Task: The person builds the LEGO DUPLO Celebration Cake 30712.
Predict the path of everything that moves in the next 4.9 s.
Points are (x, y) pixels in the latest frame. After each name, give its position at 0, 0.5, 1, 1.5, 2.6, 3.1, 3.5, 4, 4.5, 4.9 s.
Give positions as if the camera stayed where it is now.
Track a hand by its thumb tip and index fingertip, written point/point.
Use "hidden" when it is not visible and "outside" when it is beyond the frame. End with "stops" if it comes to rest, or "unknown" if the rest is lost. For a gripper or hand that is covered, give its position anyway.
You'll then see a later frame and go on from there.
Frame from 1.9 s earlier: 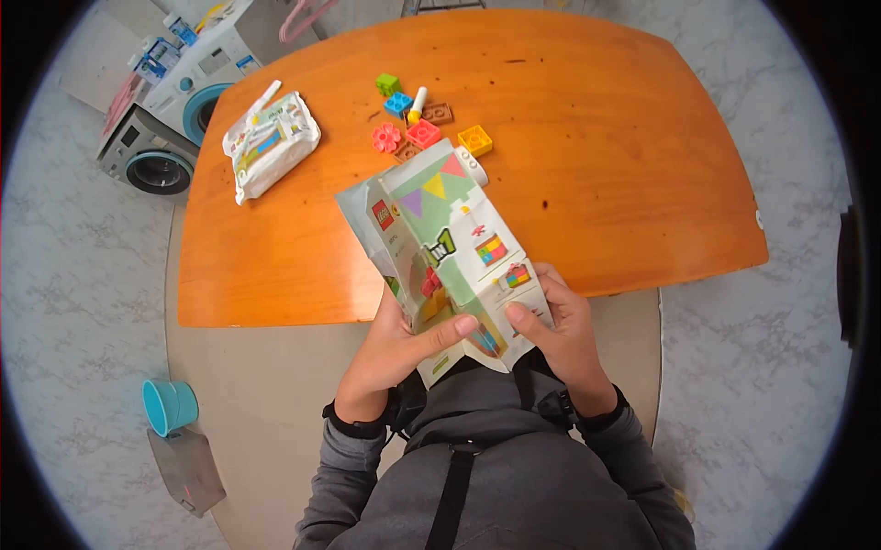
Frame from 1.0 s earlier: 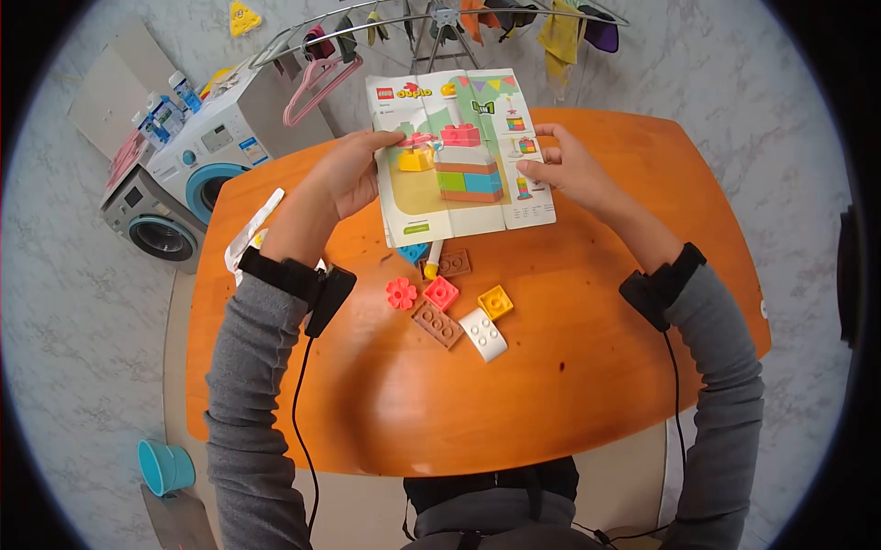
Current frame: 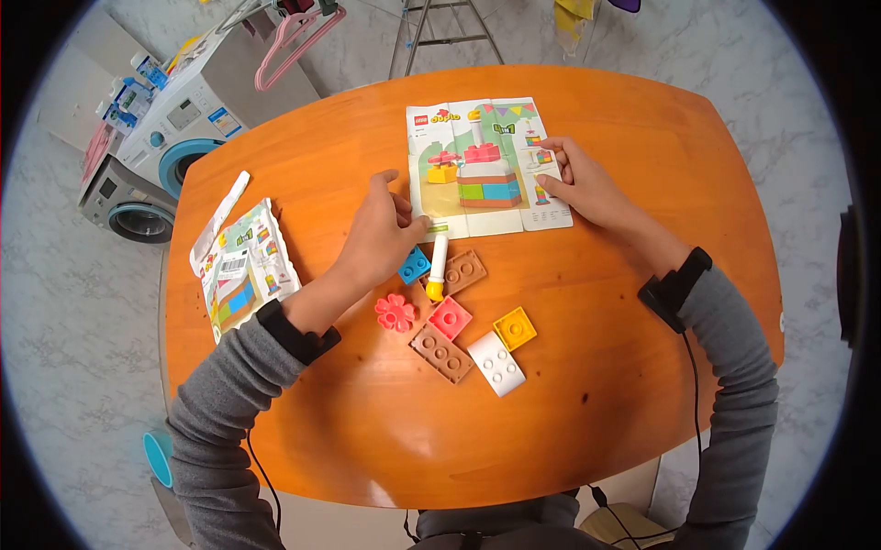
green square brick: (409, 246) (421, 260) (412, 288) (426, 320) (405, 340) stops
blue square brick: (413, 265) (440, 285) (442, 288) (457, 336) (457, 350) (464, 334) (456, 338) stops
brown 2x4 plate: (442, 353) (447, 328) (451, 335) (464, 369) (484, 387) (484, 387) (503, 367) (492, 381) (489, 407) (494, 394)
brown 2x4 plate: (457, 274) (478, 263) (488, 262) (492, 275) (486, 282) stops
pink square brick: (449, 318) (490, 313) (494, 321) hidden (517, 322) stops
yellow square brick: (515, 327) (515, 327) (511, 276) hidden (524, 287) stops
white curved brick: (496, 363) (496, 363) (496, 363) (496, 363) (537, 369) (567, 332) stops
pink flower piece: (395, 312) (400, 318) (405, 324) (416, 356) (432, 387) hidden hidden hidden (411, 391) (411, 391)
white toy candle with yellow flame: (438, 265) (462, 263) (470, 268) (461, 312) (569, 408) (584, 365) (552, 393) (544, 411) (536, 430) (546, 408)
left hand: (426, 214)/(392, 176) (437, 251)/(421, 214) (446, 340)/(409, 258) (460, 400)/(435, 312) (438, 403)/(441, 387) (447, 387)/(454, 368) (458, 385)/(458, 368) (458, 408)/(456, 389) (471, 429)/(460, 410) (463, 410)/(462, 391)
right hand: (539, 177)/(544, 146) (547, 190)/(542, 148) (491, 306)/(468, 256) (501, 328)/(481, 315) (557, 404)/(537, 385) (574, 357)/(566, 331) (541, 387)/(537, 352) (543, 380)/(553, 386) (535, 404)/(544, 405) (527, 400)/(542, 388)

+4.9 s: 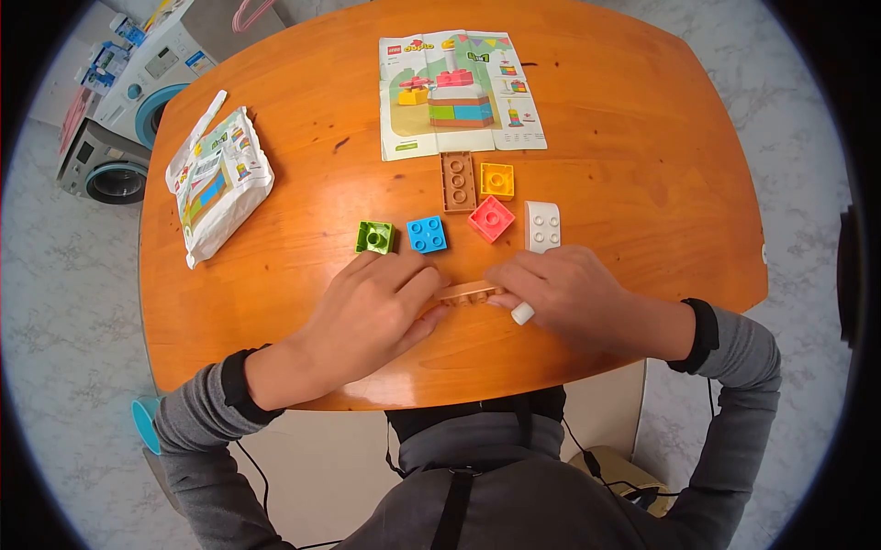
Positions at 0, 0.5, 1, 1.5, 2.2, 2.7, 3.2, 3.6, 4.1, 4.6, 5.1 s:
blue square brick: (427, 234) (427, 234) (427, 234) (427, 234) (427, 234) (427, 234) (423, 230) (510, 280) (496, 286) (492, 293) (491, 293)
brown 2x4 plate: (467, 293) (476, 283) (487, 282) (502, 280) (505, 279) (495, 280) (485, 282) (477, 283) (475, 284) (471, 284) (468, 288)
white toy candle with yellow flame: (523, 313) (517, 289) (542, 158) (553, 171) (533, 209) (503, 246) (513, 229) (522, 212) stops
left hand: (435, 312)/(434, 289) (440, 304)/(445, 274) (445, 299)/(439, 281) (429, 298)/(446, 286) (441, 292)/(452, 290) (449, 304)/(463, 298) (441, 296)/(452, 295) (446, 301)/(447, 274) (446, 298)/(449, 273) (447, 300)/(446, 276) (403, 275)/(412, 223)
right hand: (502, 301)/(518, 288) (505, 278)/(517, 264) (542, 178)/(548, 159) (541, 157)/(551, 140) (506, 190)/(536, 181) (478, 217)/(483, 193) (453, 232)/(437, 204) (531, 292)/(519, 256) (528, 280)/(500, 263) (522, 281)/(513, 281) (519, 284)/(513, 282)

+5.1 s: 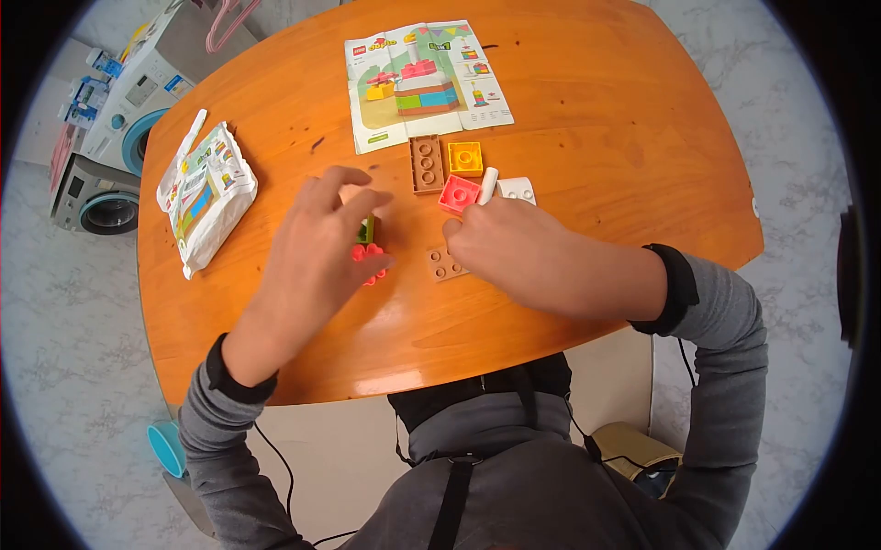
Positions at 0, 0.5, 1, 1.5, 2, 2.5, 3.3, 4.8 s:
green square brick: (363, 228) (355, 228) (432, 256) (444, 259) (449, 264) (420, 232) (434, 222) (431, 225)
blue square brick: (470, 265) (470, 265) (469, 266) (472, 261) (472, 260) (450, 222) (464, 213) hidden
brown 2x4 plate: (427, 164) (427, 164) (427, 164) (427, 164) (427, 164) (427, 164) (425, 181) (454, 212)
left hand: (382, 256)/(383, 204) (364, 245)/(360, 208) (432, 278)/(427, 221) (440, 278)/(431, 223) (434, 281)/(429, 243) (408, 255)/(409, 218) (416, 242)/(416, 206) (430, 245)/(422, 192)
right hand: (497, 253)/(491, 252) (485, 255)/(481, 255) (478, 246)/(469, 238) (490, 267)/(472, 235) (487, 259)/(476, 241) (489, 224)/(490, 196) (401, 170)/(414, 124) (472, 228)/(442, 197)

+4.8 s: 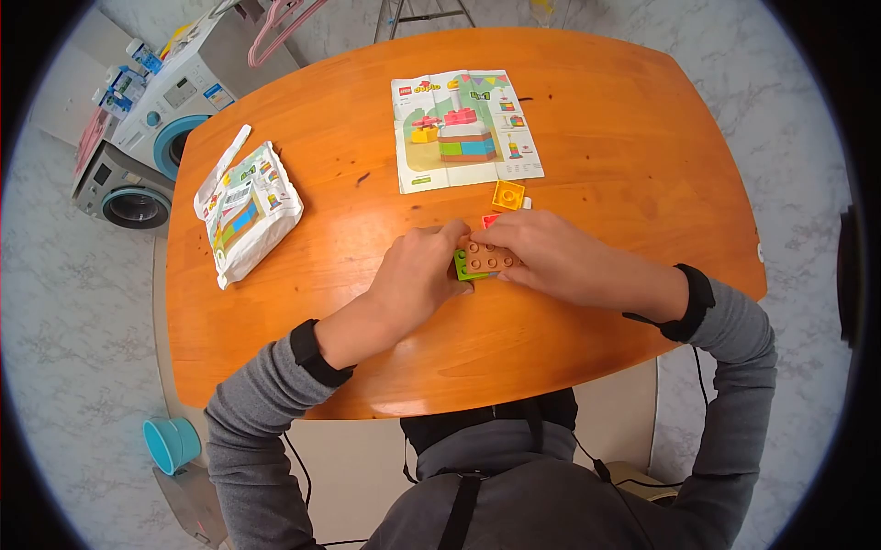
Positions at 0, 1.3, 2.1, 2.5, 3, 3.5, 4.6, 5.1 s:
brown 2x4 plate: (490, 257) (478, 263) (483, 263) (497, 258) (494, 258) (491, 261) (461, 269) hidden
white curved brick: hidden hidden hidden hidden (547, 262) (547, 264) (488, 267) (477, 273)
left hand: (465, 284)/(462, 236) (465, 285)/(456, 252) (474, 286)/(459, 257) (473, 281)/(453, 258) (470, 281)/(450, 263) (467, 283)/(451, 260) (470, 294)/(463, 264) (458, 290)/(460, 264)
right hand: (505, 272)/(481, 243) (510, 255)/(493, 245) (501, 269)/(491, 243) (503, 281)/(496, 248) (568, 273)/(552, 259) (563, 261)/(539, 244) (509, 272)/(509, 255) (513, 270)/(506, 258)

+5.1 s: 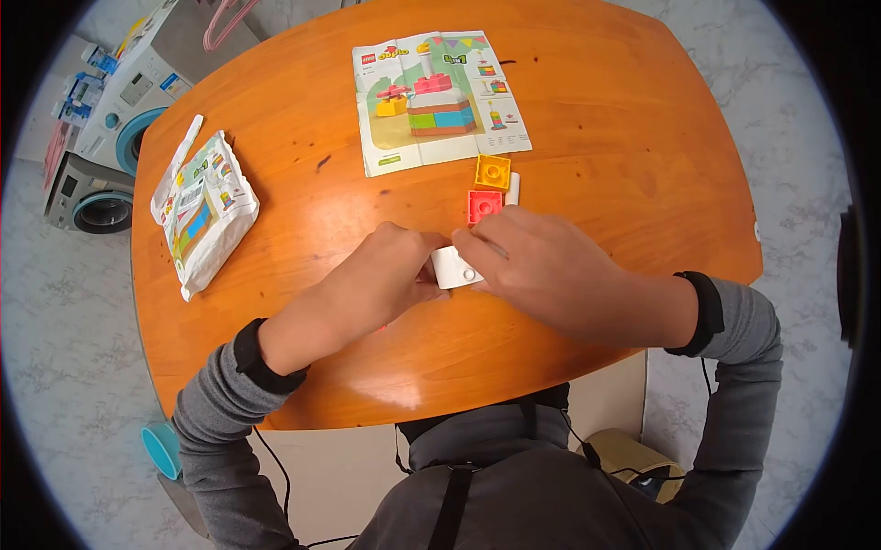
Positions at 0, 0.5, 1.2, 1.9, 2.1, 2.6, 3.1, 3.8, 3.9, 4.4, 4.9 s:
pink square brick: (485, 206) (485, 206) (490, 209) (491, 178) (506, 203) (502, 243) (479, 273) (477, 264) stops
white curved brick: (458, 267) (460, 261) (485, 266) (483, 267) (482, 267) (478, 274) (450, 274) (449, 270) (448, 269) (455, 281) (480, 274)
left hand: (438, 290)/(439, 258) (445, 289)/(438, 244) (436, 278)/(428, 252) (432, 284)/(429, 251) (435, 282)/(432, 250) (438, 280)/(437, 248) (432, 282)/(431, 245) (430, 281)/(431, 245) (429, 281)/(432, 243) (447, 291)/(447, 218) (455, 280)/(449, 238)
right hand: (501, 267)/(493, 254) (503, 264)/(490, 250) (498, 215)/(503, 182) (505, 193)/(495, 162) (515, 222)/(500, 170) (511, 266)/(485, 212) (492, 291)/(474, 249) (486, 281)/(490, 249) (484, 281)/(489, 250) (489, 291)/(477, 244) (539, 214)/(526, 208)

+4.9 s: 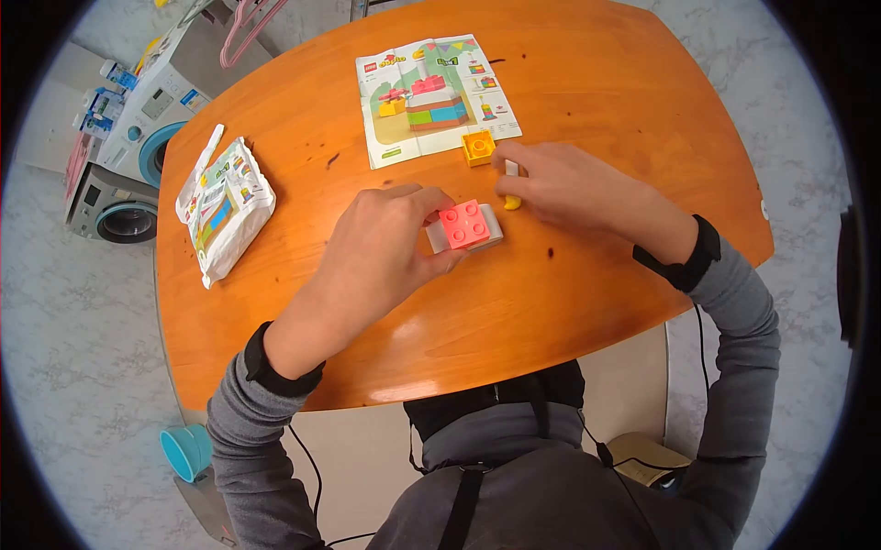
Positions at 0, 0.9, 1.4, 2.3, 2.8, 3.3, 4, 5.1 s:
yellow square brick: (479, 147) (479, 147) (479, 147) (479, 147) (479, 147) (479, 147) (481, 150) (397, 158)
white curved brick: (464, 234) (440, 241) (442, 239) (443, 237) (441, 236) (449, 242) stops
pink flower piece: (384, 300) (384, 300) (384, 300) (384, 300) (383, 290) (382, 281) (381, 223) (385, 212)
white toy candle with yellow flame: (512, 181) (466, 216) (465, 211) (462, 208) (461, 208) (444, 207) stops
left hand: (447, 248)/(440, 210) (452, 253)/(432, 225) (452, 252)/(431, 221) (452, 248)/(446, 209) (450, 258)/(434, 219) (386, 296)/(379, 260) (381, 240)/(387, 198) (386, 235)/(366, 195)
right hand: (529, 191)/(516, 186) (479, 225)/(469, 224) (481, 219)/(466, 219) (474, 226)/(467, 204) (468, 219)/(469, 197) (449, 217)/(456, 190) (511, 167)/(493, 145) (406, 173)/(386, 149)

